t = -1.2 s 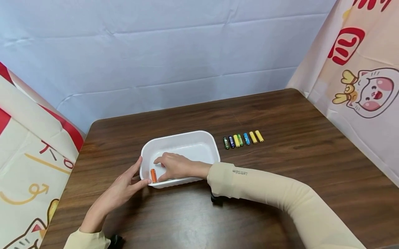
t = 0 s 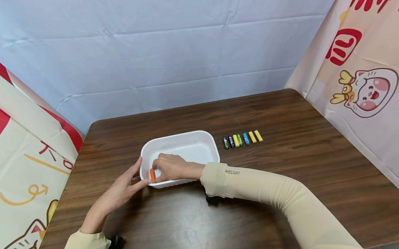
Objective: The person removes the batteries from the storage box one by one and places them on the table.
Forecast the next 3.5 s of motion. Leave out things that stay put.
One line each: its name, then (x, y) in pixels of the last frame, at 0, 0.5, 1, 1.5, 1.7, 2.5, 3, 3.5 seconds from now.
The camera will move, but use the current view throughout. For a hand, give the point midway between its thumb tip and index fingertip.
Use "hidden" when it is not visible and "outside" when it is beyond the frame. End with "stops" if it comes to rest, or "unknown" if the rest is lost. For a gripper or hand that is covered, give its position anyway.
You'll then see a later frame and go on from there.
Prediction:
orange battery: (153, 175) (154, 174) (158, 151) (212, 118) (237, 116) (263, 132) (264, 135) hidden
right hand: (159, 177) (159, 177) (166, 156) (218, 123) (242, 119) (267, 134) (268, 135) unknown

